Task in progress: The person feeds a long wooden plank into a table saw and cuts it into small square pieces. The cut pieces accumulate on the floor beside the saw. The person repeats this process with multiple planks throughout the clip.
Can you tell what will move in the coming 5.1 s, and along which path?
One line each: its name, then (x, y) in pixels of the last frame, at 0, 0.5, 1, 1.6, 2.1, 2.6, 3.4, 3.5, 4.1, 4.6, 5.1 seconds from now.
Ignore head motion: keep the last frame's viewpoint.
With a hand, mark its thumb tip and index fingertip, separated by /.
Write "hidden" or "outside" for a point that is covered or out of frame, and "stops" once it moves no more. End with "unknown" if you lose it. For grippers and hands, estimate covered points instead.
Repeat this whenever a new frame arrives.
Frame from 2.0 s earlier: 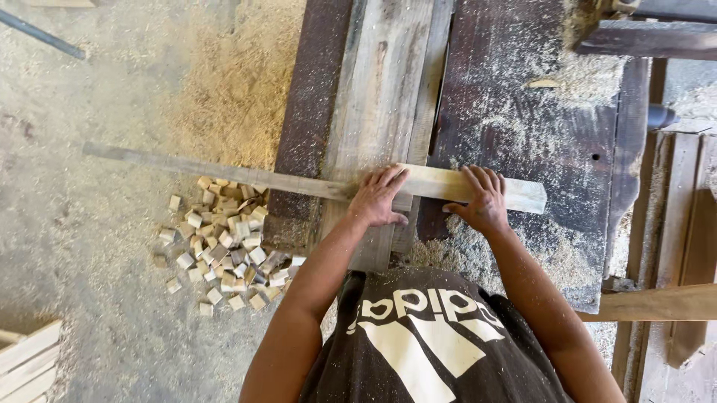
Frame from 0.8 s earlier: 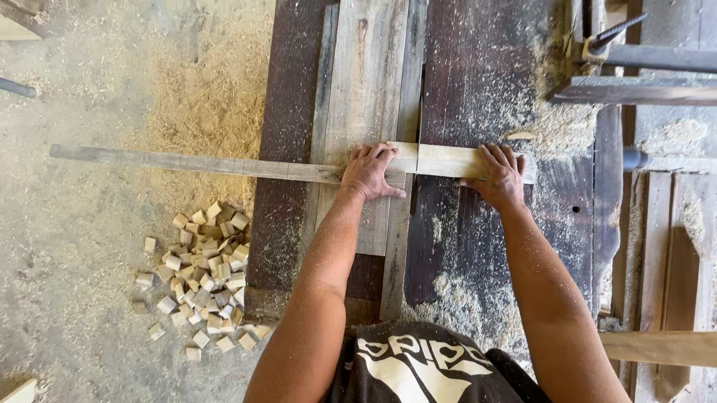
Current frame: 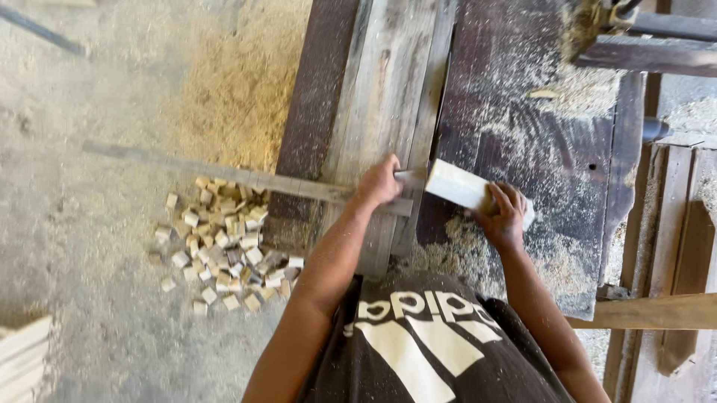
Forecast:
short pale wooden plank: (479, 194) (454, 196) (447, 199) (456, 144) (476, 127) (476, 201) (435, 207) (434, 211) (436, 178) (440, 144) (476, 153)
gray wooden saw sled with long fence: (383, 123) (383, 133) (373, 135) (386, 86) (389, 56) (382, 134) (382, 146) (379, 147) (382, 121) (384, 84) (384, 92)
small square wood block: hidden hidden hidden hidden (421, 110) (407, 187) hidden hidden hidden hidden hidden
left hand: (404, 183)/(396, 168) (285, 202)/(253, 188) (402, 235)/(395, 189) (419, 180)/(410, 135) (422, 152)/(414, 106) (404, 202)/(397, 173) (396, 243)/(384, 198) (405, 255)/(404, 197) (411, 218)/(403, 170) (416, 182)/(408, 135) (416, 190)/(408, 140)
right hand: (464, 218)/(490, 188) (438, 219)/(454, 184) (453, 226)/(481, 185) (467, 171)/(487, 132) (469, 150)/(489, 114) (468, 223)/(489, 193) (431, 231)/(442, 198) (430, 233)/(443, 200) (471, 188)/(470, 191) (476, 152)/(474, 157) (493, 158)/(489, 167)

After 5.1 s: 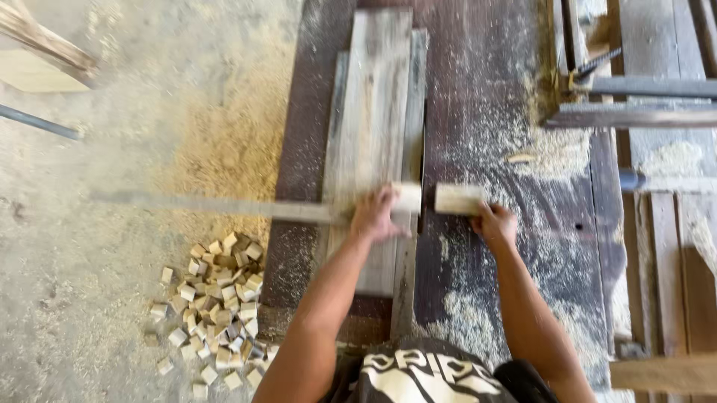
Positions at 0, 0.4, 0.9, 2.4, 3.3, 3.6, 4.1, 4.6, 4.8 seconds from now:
short pale wooden plank: (463, 200) (473, 258) (408, 255) (412, 194) (393, 249) (414, 235) (307, 336) hidden hidden
long pale wooden plank: (668, 373) (668, 373) (668, 373) (668, 373) (668, 373) (704, 397) outside outside outside
gray wooden saw sled with long fence: (370, 151) (371, 192) (368, 200) (373, 147) (391, 181) stops
small square wood block: (406, 198) (405, 252) (227, 297) hidden hidden hidden hidden hidden hidden
left hand: (409, 242)/(397, 194) (397, 260)/(392, 234) (235, 307)/(198, 305) (410, 235)/(397, 189) (403, 272)/(385, 232) (410, 245)/(397, 226) (299, 338)/(293, 320) outside/(296, 402) outside
right hand: (480, 205)/(477, 213) (496, 270)/(491, 271) (427, 264)/(427, 263) (434, 202)/(434, 210) outside outside unknown

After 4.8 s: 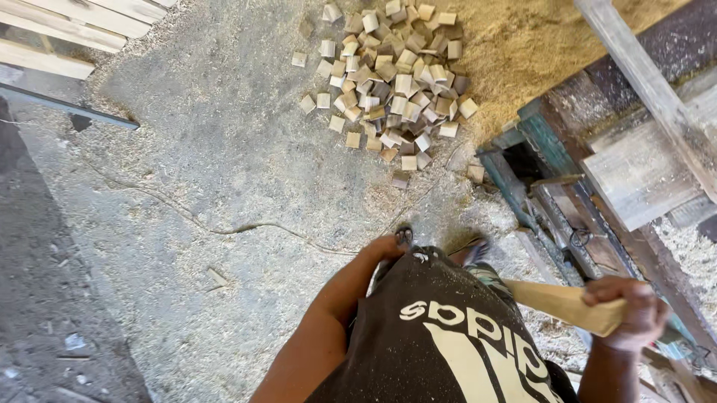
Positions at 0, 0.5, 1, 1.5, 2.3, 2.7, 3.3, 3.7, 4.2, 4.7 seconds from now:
long pale wooden plank: (566, 305) (538, 246) (432, 143) (493, 128) (520, 142) (564, 92) (610, 55) (587, 105) outside outside
gray wooden saw sled with long fence: (678, 140) (678, 140) (678, 140) (678, 140) outside outside outside outside outside outside
left hand: (411, 247)/(400, 241) (394, 185)/(422, 192) (417, 107)/(427, 104) (510, 73)/(508, 77) (524, 88)/(515, 97) (571, 39)/(565, 48) (608, 10)/(600, 20) (580, 39)/(572, 53) outside outside
right hand: (646, 298)/(624, 301) (667, 309)/(631, 295) (662, 308)/(657, 292) (637, 207)/(667, 202) (666, 198)/(688, 199) outside outside outside (672, 148)/(705, 137) outside

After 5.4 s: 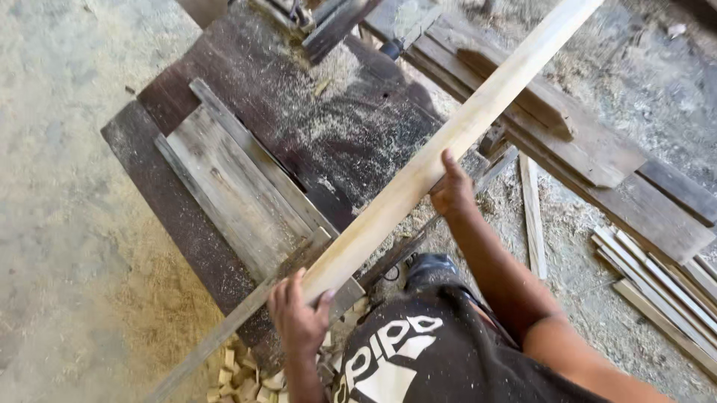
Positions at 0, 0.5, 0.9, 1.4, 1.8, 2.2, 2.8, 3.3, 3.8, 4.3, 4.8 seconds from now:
long pale wooden plank: (448, 146) (440, 178) (435, 185) (409, 177) (390, 147) (374, 129) (415, 133) (437, 164) (426, 175) (412, 161) (383, 131)
gray wooden saw sled with long fence: (241, 201) (257, 218) (260, 221) (259, 220) (249, 195) (239, 181) (252, 201) (262, 219) (262, 219) (260, 215) (241, 190)
small square wood block: hidden hidden hidden hidden hidden hidden (309, 224) (283, 257) hidden hidden hidden
left hand: (328, 292)/(297, 273) (292, 267)/(265, 255) (337, 277)/(303, 249) (340, 270)/(310, 245) (322, 237)/(294, 216) (309, 217)/(283, 196) (325, 245)/(296, 225) (283, 269)/(270, 260) (275, 293)/(251, 290) (337, 259)/(307, 235) (311, 224)/(284, 203)
right hand: (449, 158)/(432, 156) (510, 128)/(516, 142) (486, 124)/(493, 141) (465, 128)/(469, 140) (441, 121)/(444, 116) (421, 108)/(425, 102) (443, 113)/(445, 104) (466, 150)/(472, 140) (450, 165)/(458, 155) (438, 161)/(439, 152) (406, 133)/(407, 127)

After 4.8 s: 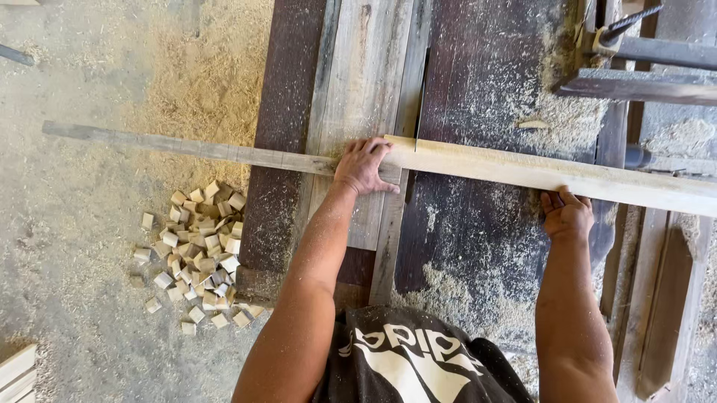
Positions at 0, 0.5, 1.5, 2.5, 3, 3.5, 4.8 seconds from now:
long pale wooden plank: (557, 175) (570, 225) (534, 247) (549, 189) (568, 154) (595, 177) (534, 266)
gray wooden saw sled with long fence: (361, 95) (360, 144) (360, 166) (364, 109) (371, 69) (366, 86) (357, 183)
small square wood block: hidden (393, 209) hidden hidden (139, 172) stops
small square wood block: hidden hidden hidden hidden (404, 128) (399, 142) hidden
left hand: (397, 197)/(388, 144) (394, 242)/(383, 199) (342, 248)/(328, 218) (398, 212)/(391, 159) (402, 169)/(396, 117) (398, 193)/(391, 141) (382, 279)/(372, 229)
right hand: (567, 187)/(574, 179) (573, 232)/(578, 222) (525, 258)/(536, 253) (527, 197)/(531, 196) (536, 155)/(538, 154) (538, 179)/(542, 172) (486, 257)/(491, 253)

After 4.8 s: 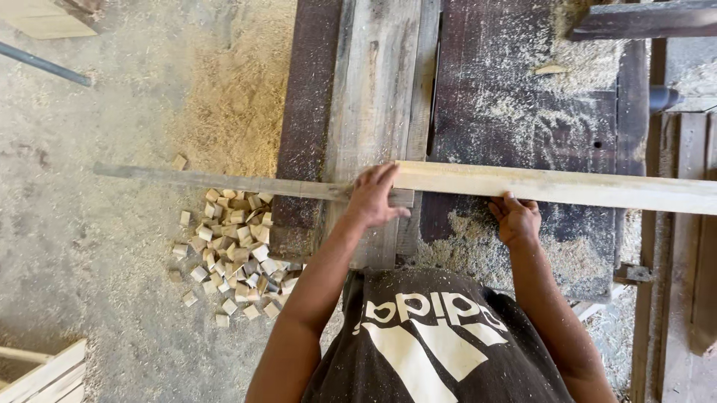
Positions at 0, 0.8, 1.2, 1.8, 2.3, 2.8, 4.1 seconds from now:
long pale wooden plank: (558, 187) (561, 136) (586, 106) (586, 180) (549, 199) (560, 211) (575, 120)
gray wooden saw sled with long fence: (375, 121) (374, 82) (378, 51) (376, 131) (374, 141) (372, 145) (376, 66)
small square wood block: hidden hidden (411, 100) (409, 187) (258, 246) hidden hidden
left hand: (406, 214)/(393, 168) (414, 173)/(402, 126) (415, 143)/(403, 98) (408, 190)/(398, 165) (265, 243)/(235, 237) (413, 245)/(402, 194) (415, 151)/(404, 107)
right hand: (509, 196)/(514, 193) (507, 147)/(511, 148) (509, 119)/(511, 120) (533, 196)/(534, 192) (473, 206)/(476, 205) (471, 216)/(469, 216) (529, 133)/(529, 134)

